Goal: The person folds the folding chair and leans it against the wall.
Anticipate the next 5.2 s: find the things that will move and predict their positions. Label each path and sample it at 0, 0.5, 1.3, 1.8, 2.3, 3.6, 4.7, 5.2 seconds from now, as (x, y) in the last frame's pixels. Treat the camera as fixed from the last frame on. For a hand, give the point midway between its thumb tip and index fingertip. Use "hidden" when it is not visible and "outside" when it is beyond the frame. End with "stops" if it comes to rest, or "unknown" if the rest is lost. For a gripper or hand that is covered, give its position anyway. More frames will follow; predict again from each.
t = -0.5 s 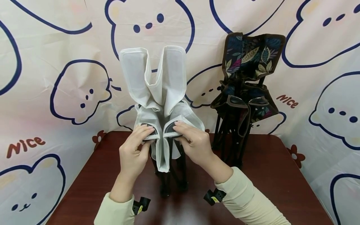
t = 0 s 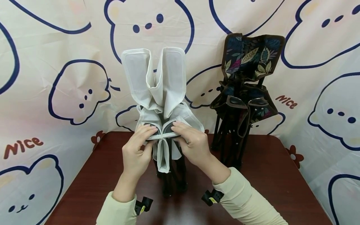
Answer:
left hand: (153, 133) (152, 134) (142, 134) (139, 148) (146, 160) (155, 173) (159, 172) (160, 171)
right hand: (169, 132) (169, 133) (174, 135) (182, 142) (183, 153) (182, 165) (179, 167) (179, 166)

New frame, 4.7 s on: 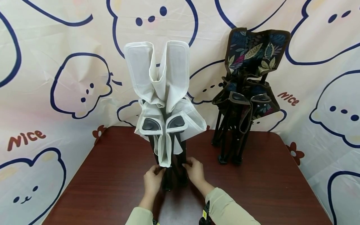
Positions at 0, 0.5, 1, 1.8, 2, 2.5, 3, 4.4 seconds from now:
white folding chair: (165, 112) (166, 110) (166, 107) (167, 102) (168, 101) (169, 97) (170, 93) (171, 92)
left hand: (161, 167) (161, 166) (161, 161) (162, 152) (163, 151) (164, 145) (164, 139) (166, 141)
right hand: (180, 162) (180, 162) (180, 157) (180, 151) (180, 149) (183, 144) (182, 139) (194, 145)

